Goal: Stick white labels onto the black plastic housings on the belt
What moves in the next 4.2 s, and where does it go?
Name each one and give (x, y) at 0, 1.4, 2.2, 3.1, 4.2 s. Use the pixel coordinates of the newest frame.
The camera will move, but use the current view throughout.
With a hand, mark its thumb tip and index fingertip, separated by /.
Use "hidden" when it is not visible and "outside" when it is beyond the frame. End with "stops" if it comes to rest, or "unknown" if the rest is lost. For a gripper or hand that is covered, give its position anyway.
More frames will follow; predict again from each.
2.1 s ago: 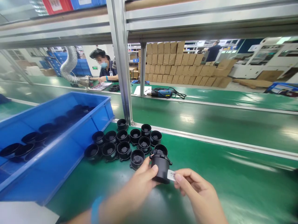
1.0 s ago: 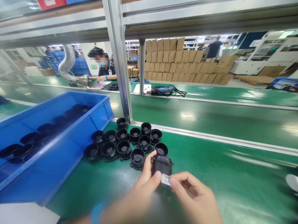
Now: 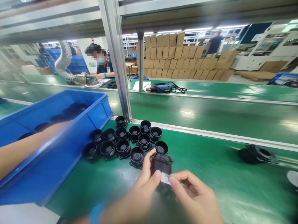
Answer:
black plastic housing: (162, 167) (156, 162) (157, 167) (161, 166) (162, 167)
white label: (165, 179) (157, 167) (154, 173) (165, 176) hidden
left hand: (158, 169)/(155, 151) (155, 162)/(157, 149) (164, 176)/(161, 157) (157, 166)/(157, 150) (170, 187)/(163, 153)
right hand: (169, 175)/(170, 183) (166, 178)/(169, 154) (165, 183)/(168, 162) (174, 175)/(169, 154) (170, 172)/(170, 156)

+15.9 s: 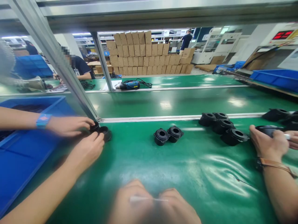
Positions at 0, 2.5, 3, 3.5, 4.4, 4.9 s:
white label backing sheet: (148, 199) (142, 198) (193, 164) (215, 150) stops
black plastic housing: (161, 136) (161, 136) (161, 136) (161, 136) (137, 152) (142, 152)
white label: hidden hidden hidden hidden (138, 127) (142, 134)
white label: hidden hidden hidden hidden (145, 123) (151, 129)
right hand: (267, 133)/(239, 145) (293, 117)/(266, 123) unknown

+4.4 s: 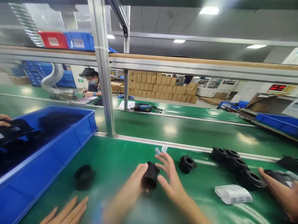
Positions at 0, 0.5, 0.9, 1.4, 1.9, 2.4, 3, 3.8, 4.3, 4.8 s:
black plastic housing: (150, 176) (155, 175) (156, 174) (157, 175) (150, 176) (147, 172) (148, 171) (150, 175) (155, 177) (152, 177)
white label: (157, 151) (158, 159) (160, 158) (163, 158) (166, 173) (163, 178) (161, 177) (163, 177) (160, 181) (162, 178)
white label: (164, 149) (167, 155) (166, 154) (169, 155) (171, 159) (165, 164) stops
left hand: (147, 163)/(151, 168) (149, 165)/(157, 172) (152, 168)/(159, 171) (155, 169)/(156, 167) (148, 166)/(150, 170) (143, 166)/(145, 166) (145, 165)/(144, 159) (150, 169)/(146, 166) (151, 170)/(150, 166) (148, 170)/(152, 168)
right hand: (161, 176)/(165, 154) (159, 183)/(165, 161) (159, 183)/(166, 160) (162, 181)/(169, 160) (172, 171)/(172, 165) (168, 173)/(168, 170) (167, 174)/(167, 167) (167, 171)/(171, 170) (164, 174)/(166, 171) (165, 174)/(168, 169)

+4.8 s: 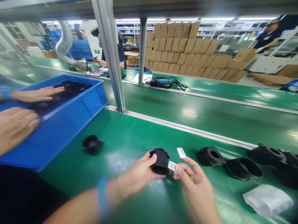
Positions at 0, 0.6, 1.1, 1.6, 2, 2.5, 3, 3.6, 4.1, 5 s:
white label: (172, 166) (167, 170) (166, 171) (166, 171) (165, 171) (165, 172) (166, 173) (161, 166) (161, 169) (160, 171)
white label: (182, 152) (178, 154) (176, 154) (175, 154) (174, 154) (174, 155) (174, 156) (187, 152) (175, 145) (177, 152)
left hand: (157, 154)/(162, 153) (159, 158)/(157, 147) (161, 159)/(158, 149) (160, 161)/(159, 149) (160, 161)/(159, 149) (160, 161)/(159, 149) (163, 167)/(159, 149) (160, 159)/(154, 142) (163, 166)/(160, 150) (160, 161)/(162, 152)
right hand: (178, 164)/(182, 158) (172, 168)/(178, 161) (171, 167)/(177, 161) (171, 166)/(177, 161) (170, 167)/(176, 162) (171, 168)/(175, 162) (170, 168)/(175, 162) (185, 163)/(187, 159) (164, 177)/(174, 152) (166, 179)/(177, 159)

